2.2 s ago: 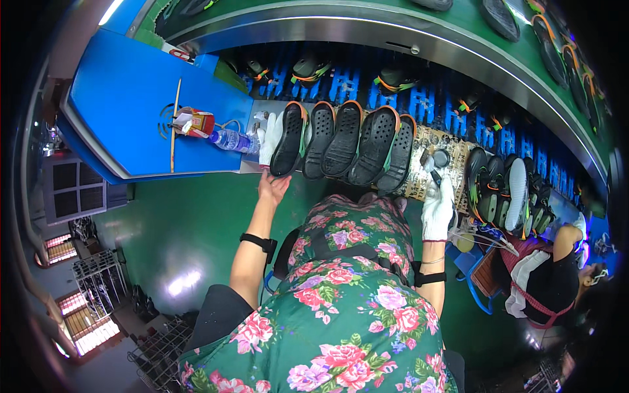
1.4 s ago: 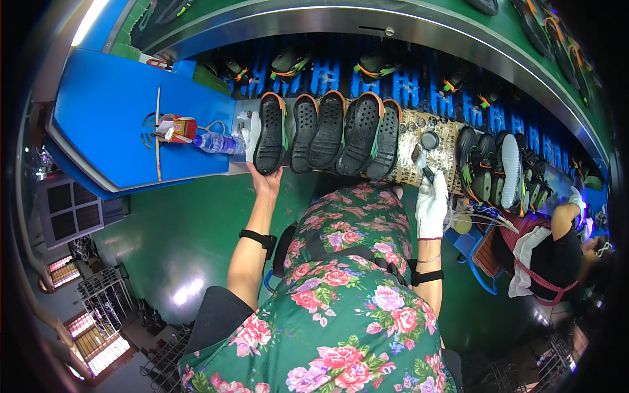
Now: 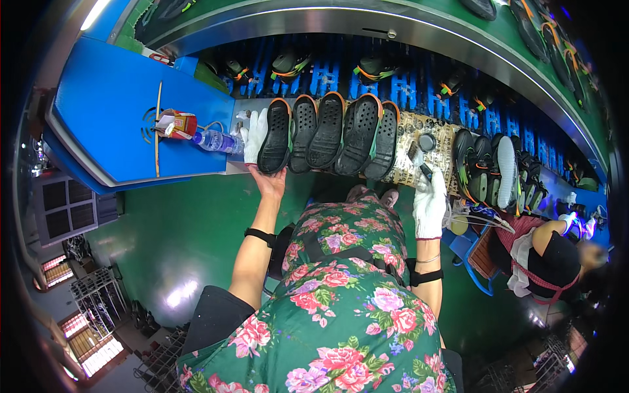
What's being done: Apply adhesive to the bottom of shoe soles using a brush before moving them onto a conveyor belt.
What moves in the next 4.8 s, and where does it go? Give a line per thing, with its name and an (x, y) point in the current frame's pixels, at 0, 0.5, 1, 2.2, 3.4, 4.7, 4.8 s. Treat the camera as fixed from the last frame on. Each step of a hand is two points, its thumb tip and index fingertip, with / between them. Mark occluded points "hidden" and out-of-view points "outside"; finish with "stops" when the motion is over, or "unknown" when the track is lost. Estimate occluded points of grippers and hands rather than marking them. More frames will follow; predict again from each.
black shoe sole with orange and green trim: (327, 131) (327, 131) (329, 120) (381, 152) (390, 153) (422, 187) (422, 186)
glue brush with feed tube: (424, 168) (420, 161) (392, 160) (428, 116) (427, 193) (427, 219) (424, 219)
left hand: (248, 164)/(267, 156) (295, 156)/(316, 162) (314, 137)/(328, 139) (346, 195)/(382, 181) (339, 163)/(385, 167) (357, 158)/(396, 169) (361, 159)/(403, 176)
right hand: (440, 175)/(433, 167) (437, 169)/(431, 157) (409, 166)/(407, 156) (415, 149)/(421, 134) (421, 215)/(428, 201) (433, 236)/(442, 225) (433, 238)/(443, 229)

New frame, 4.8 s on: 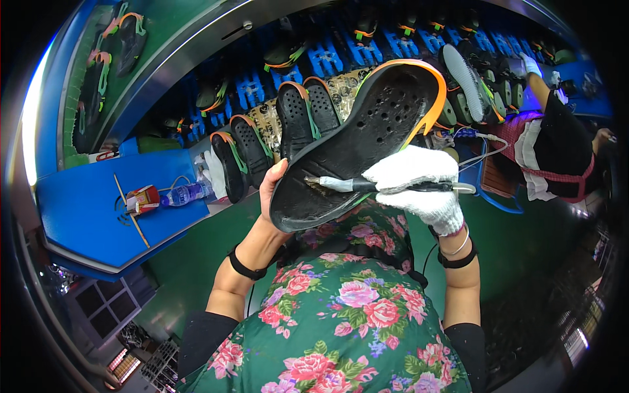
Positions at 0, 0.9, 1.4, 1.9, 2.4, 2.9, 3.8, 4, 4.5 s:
black shoe sole with orange and green trim: (356, 147) (344, 158) (342, 136) (334, 131) (346, 135) (333, 123) (326, 116) stops
glue brush with feed tube: (358, 185) (393, 162) (354, 193) (359, 194) (367, 200) (345, 212) (338, 198) (337, 195) (355, 170)
left hand: (272, 158)/(326, 149) (281, 164)/(346, 164) (254, 171)/(330, 154) (245, 184)/(318, 157) (260, 186)/(318, 153) (258, 167)/(345, 142) (261, 169)/(343, 134) (259, 165)/(332, 129) (260, 155)/(308, 132)
right hand: (381, 200)/(385, 186) (409, 182)/(418, 172) (397, 224)/(373, 197) (378, 229)/(372, 226) (376, 236)/(381, 225) (365, 250)/(361, 231) (357, 239)/(339, 222) (356, 229)/(350, 217) (384, 166)/(373, 155)

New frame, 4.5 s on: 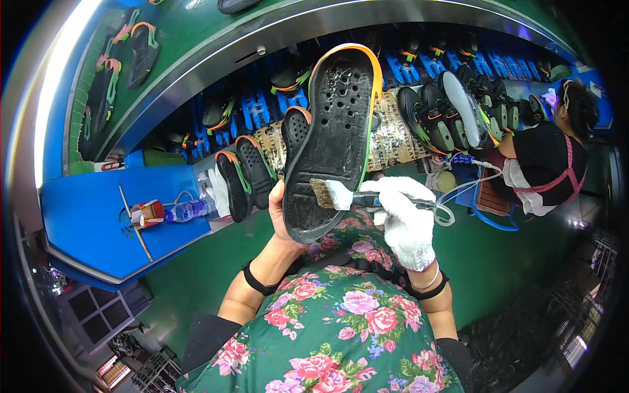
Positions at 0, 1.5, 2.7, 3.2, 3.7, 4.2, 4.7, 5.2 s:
black shoe sole with orange and green trim: (332, 145) (282, 158) (285, 161) (274, 168) stops
glue brush with feed tube: (360, 198) (373, 181) (383, 153) (393, 150) (371, 148) (371, 136) (368, 135) (363, 134)
left hand: (270, 181)/(316, 161) (253, 180)/(285, 163) (268, 197)/(291, 188) (273, 195)/(279, 202) (282, 32)/(293, 46) outside outside/(298, 0) outside/(288, 6)
right hand: (387, 195)/(377, 185) (389, 181)/(386, 170) (394, 156)/(388, 148) (408, 161)/(402, 150) (387, 151)/(382, 143) (379, 139)/(379, 129) (377, 138)/(375, 134) (372, 139)/(365, 138)

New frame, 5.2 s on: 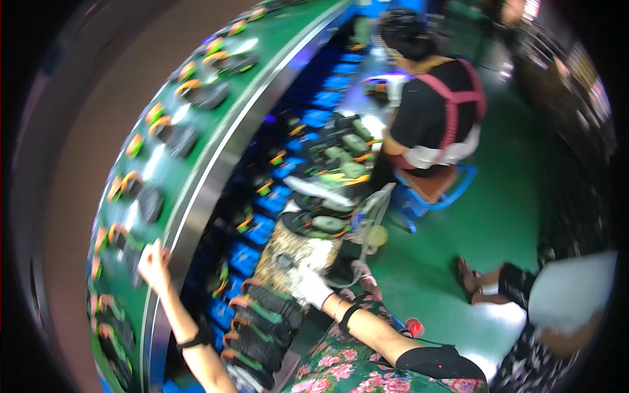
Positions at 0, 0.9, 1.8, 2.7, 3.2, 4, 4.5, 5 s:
left hand: (155, 240)/(159, 255) (150, 247)/(151, 258) (161, 239)/(164, 252) (157, 238)/(160, 245) (163, 239)/(165, 253) (159, 237)/(159, 248) (161, 233)/(158, 241) (163, 228)/(158, 224)
right hand: (299, 266)/(294, 271) (292, 290)/(289, 301) (342, 301)/(344, 304) (368, 299)/(370, 300) (372, 295)/(375, 296) (368, 293)/(374, 296) (378, 295)/(381, 299) (383, 297)/(384, 298)

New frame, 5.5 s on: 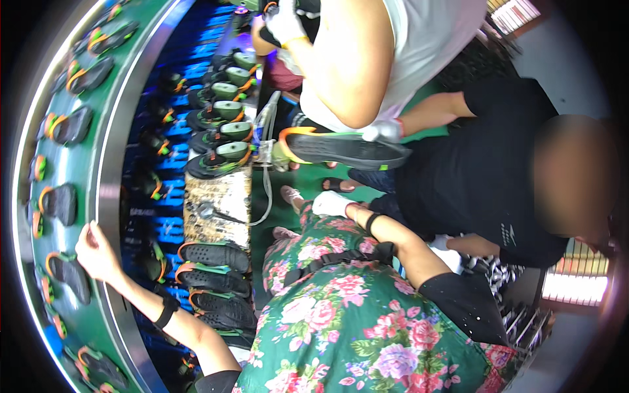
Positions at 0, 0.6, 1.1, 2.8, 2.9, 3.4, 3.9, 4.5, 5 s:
black shoe sole with orange and green trim: (344, 149) (344, 149) (363, 145) (294, 220) (293, 220) (250, 209) (247, 212) (249, 220) (264, 200)
left hand: (93, 222)/(88, 226) (93, 227)/(87, 230) (90, 228)/(86, 231) (243, 225)/(257, 200) (244, 227)/(257, 204) (211, 219)/(238, 192) (196, 219)/(231, 188) (221, 228)/(238, 200) (220, 188)/(261, 169)
right hand: (316, 213)/(320, 213) (327, 186)/(322, 173) (336, 170)/(331, 160) (306, 265)/(279, 249) (307, 265)/(279, 249) (279, 238)/(269, 236) (273, 226)/(260, 229) (279, 230)/(264, 220) (320, 203)/(304, 185)

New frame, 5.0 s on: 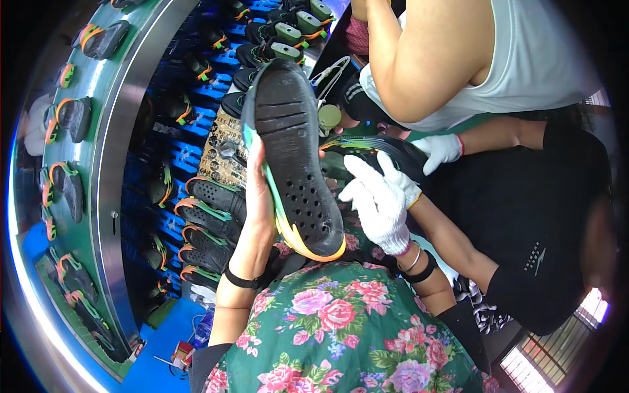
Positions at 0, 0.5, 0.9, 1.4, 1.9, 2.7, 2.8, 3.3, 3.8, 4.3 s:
black shoe sole with orange and green trim: (294, 162) (310, 149) (309, 145) (302, 147) (300, 151) (304, 141) (304, 140) (308, 149) (305, 145) (371, 148)
left hand: (251, 139)/(303, 130) (279, 118)/(318, 113) (275, 115)/(318, 111) (264, 122)/(298, 114) (263, 129)/(288, 113) (270, 128)/(284, 117) (273, 126)/(288, 115) (274, 132)/(286, 122) (289, 137)/(297, 125) (361, 154)/(354, 127)
right hand: (353, 190)/(345, 165) (355, 176)/(341, 166) (351, 180)/(338, 163) (353, 177)/(340, 157) (343, 176)/(331, 164) (337, 164)/(325, 159) (352, 155)/(337, 154) (330, 159)/(320, 153) (350, 150)/(336, 156) (385, 195)/(380, 184)

